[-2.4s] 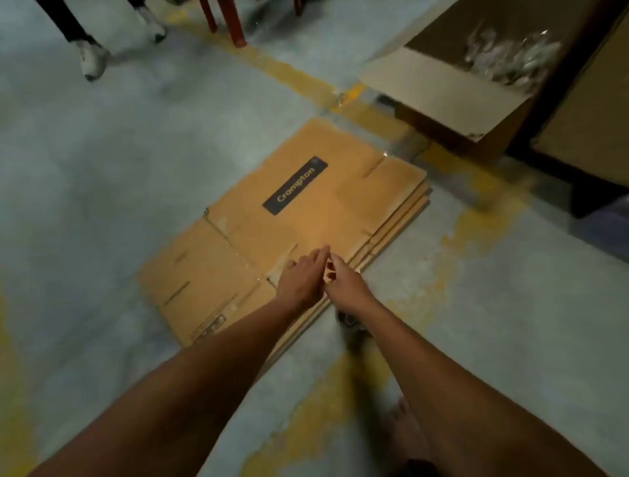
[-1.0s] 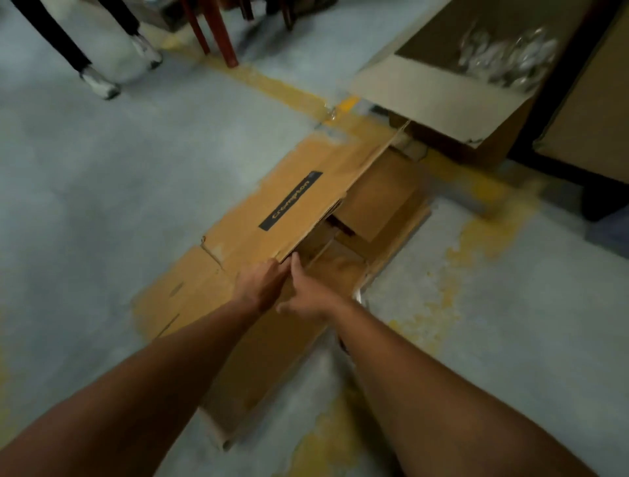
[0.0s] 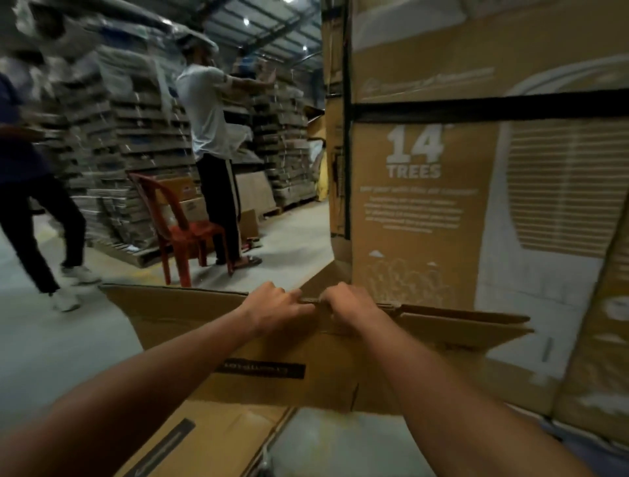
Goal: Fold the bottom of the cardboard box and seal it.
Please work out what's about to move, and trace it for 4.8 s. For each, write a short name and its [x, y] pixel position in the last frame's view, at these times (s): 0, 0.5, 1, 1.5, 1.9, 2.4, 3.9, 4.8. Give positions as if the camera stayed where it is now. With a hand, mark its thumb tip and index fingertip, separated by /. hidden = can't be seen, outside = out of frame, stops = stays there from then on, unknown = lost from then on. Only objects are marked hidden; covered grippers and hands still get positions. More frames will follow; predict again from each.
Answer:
brown Crompton cardboard box: [310, 346] [447, 420] [459, 418] [445, 419] [429, 437] [419, 440] [419, 454] [421, 448]
left hand: [291, 309]/[314, 298] [417, 385]/[443, 373] [425, 390]/[432, 393] [414, 404]/[429, 396] [407, 403]/[419, 377] [397, 417]/[411, 393] [403, 419]/[408, 411] [346, 392]/[338, 364]
right hand: [332, 309]/[322, 306] [460, 386]/[449, 376] [452, 393]/[446, 388] [459, 434]/[450, 418] [454, 409]/[442, 396] [430, 414]/[429, 417] [421, 419]/[427, 428] [467, 414]/[473, 412]

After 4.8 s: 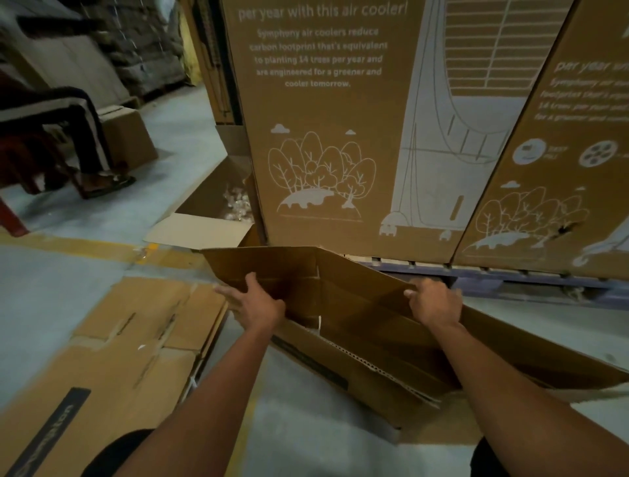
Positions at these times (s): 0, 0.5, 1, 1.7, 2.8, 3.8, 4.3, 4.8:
brown Crompton cardboard box: [369, 339] [374, 346] [373, 355] [370, 355] [346, 325] [357, 352] [357, 354] [370, 349]
left hand: [275, 308]/[259, 278] [284, 309]/[278, 308] [296, 333]/[297, 338] [280, 333]/[258, 314] [253, 317]/[237, 329] [310, 319]/[313, 273] [337, 318]/[339, 298] [327, 313]/[324, 289]
right hand: [408, 290]/[411, 285] [467, 351]/[517, 369] [531, 371]/[557, 358] [490, 354]/[499, 335] [408, 347]/[406, 351] [400, 331]/[395, 277] [401, 339]/[395, 314] [362, 344]/[352, 314]

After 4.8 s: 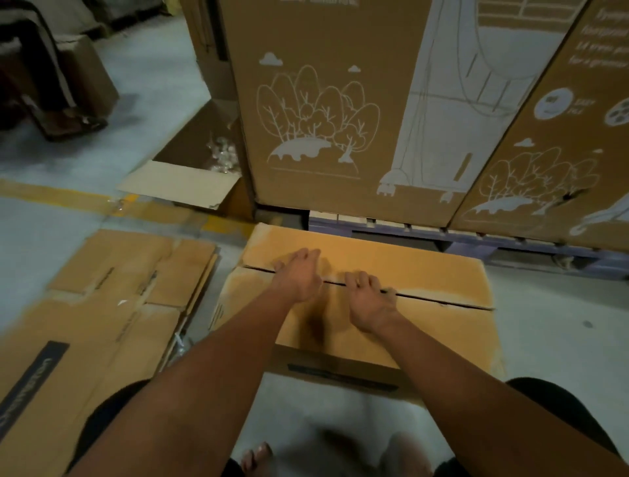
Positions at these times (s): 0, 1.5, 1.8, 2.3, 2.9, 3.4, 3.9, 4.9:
roll of brown packing tape: hidden [182, 369] [180, 386] [131, 322] [277, 286] [341, 274] [359, 316] [367, 316]
blue-handled scissors: [181, 344] [182, 355] [177, 370] [147, 295] [370, 276] [402, 330] [406, 337] [406, 337]
left hand: [321, 274]/[318, 249] [170, 377]/[167, 377] [176, 392]/[165, 399] [117, 330]/[107, 331] [260, 274]/[245, 267] [321, 272]/[318, 272] [322, 271]/[314, 274] [288, 275]/[265, 253]
right hand: [356, 307]/[347, 275] [189, 390]/[185, 370] [193, 390]/[196, 389] [156, 333]/[157, 337] [336, 304]/[347, 327] [411, 336]/[432, 349] [450, 308]/[471, 297] [387, 287]/[392, 283]

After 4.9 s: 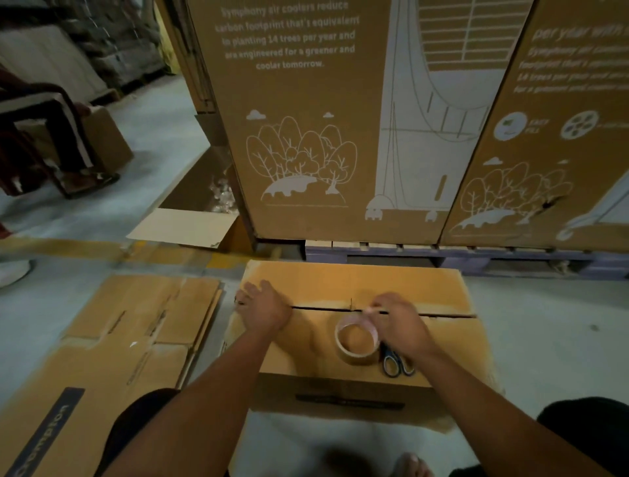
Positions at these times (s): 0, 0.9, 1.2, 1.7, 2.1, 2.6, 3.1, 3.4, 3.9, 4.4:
roll of brown packing tape: [357, 337] [311, 298] [310, 299] [314, 306] [335, 304] [337, 302] [341, 302] [349, 300] [354, 292] [338, 291]
left hand: [281, 305]/[259, 286] [273, 248]/[309, 268] [281, 273]/[298, 270] [287, 279]/[298, 283] [261, 268]/[271, 273] [288, 279]/[272, 255] [272, 274]/[260, 263] [267, 274]/[251, 262] [235, 271]/[218, 259] [188, 287]/[173, 280]
right hand: [371, 308]/[376, 304] [326, 307]/[329, 301] [337, 309]/[329, 309] [339, 312]/[330, 307] [343, 291]/[349, 304] [343, 285]/[347, 297] [329, 280]/[338, 286] [325, 288]/[341, 282] [325, 296]/[348, 272] [334, 292]/[337, 270]

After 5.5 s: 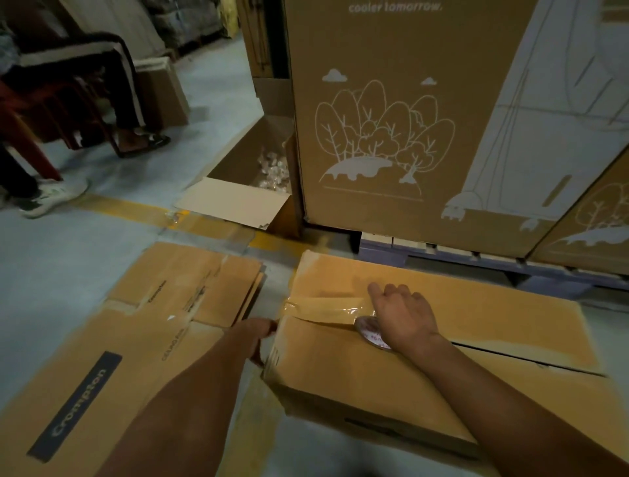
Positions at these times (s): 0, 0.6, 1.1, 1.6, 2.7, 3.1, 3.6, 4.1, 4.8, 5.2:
roll of brown packing tape: [377, 323] [376, 318] [413, 325] [412, 325] [478, 347] [582, 373] [587, 365] outside [606, 401] [601, 402]
left hand: [283, 335]/[274, 345] [312, 297]/[287, 292] [317, 299]/[283, 286] [318, 299]/[284, 285] [453, 367]/[408, 318] [453, 366]/[410, 317] [519, 392]/[475, 335] [553, 398]/[498, 333] outside/[619, 358] [569, 405]/[535, 350]
right hand: [369, 317]/[373, 291] [391, 323]/[389, 288] [432, 338]/[452, 322] [430, 334]/[439, 304] [493, 361]/[493, 320] [612, 380]/outside [624, 378]/outside outside outside outside

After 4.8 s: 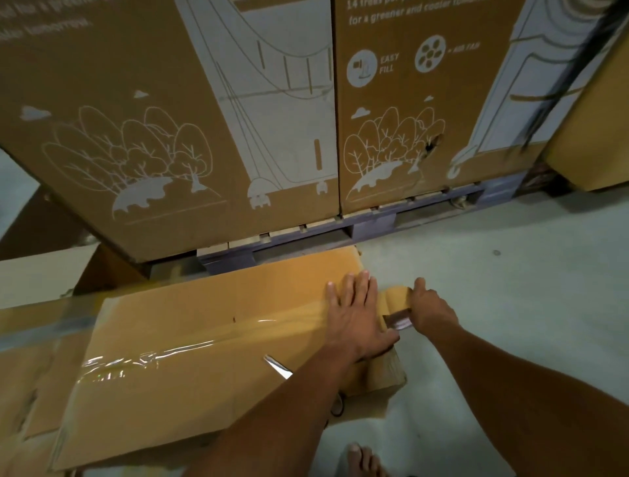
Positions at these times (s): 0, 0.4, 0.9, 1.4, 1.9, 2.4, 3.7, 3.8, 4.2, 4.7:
roll of brown packing tape: [397, 307] [378, 315] [390, 313] [390, 313] [390, 313] [390, 313] [388, 305] [388, 305] [392, 320] [390, 319]
blue-handled scissors: [300, 382] [300, 382] [300, 382] [303, 376] [307, 370] [335, 333] [415, 301] [419, 299] [420, 318] [392, 359]
left hand: [395, 329]/[375, 276] [333, 338]/[313, 301] [205, 357]/[190, 328] [181, 367]/[166, 345] [319, 374]/[323, 371] [337, 336]/[332, 330] [376, 325]/[371, 304] [379, 325]/[374, 304] [370, 303]/[371, 289] [380, 306]/[373, 305]
right hand: [415, 302]/[419, 287] [396, 337]/[375, 289] [243, 378]/[267, 329] [194, 382]/[209, 337] [335, 380]/[341, 335] [355, 366]/[353, 335] [391, 295]/[395, 302] [397, 298]/[403, 305] [404, 317]/[402, 332] [399, 346]/[422, 390]

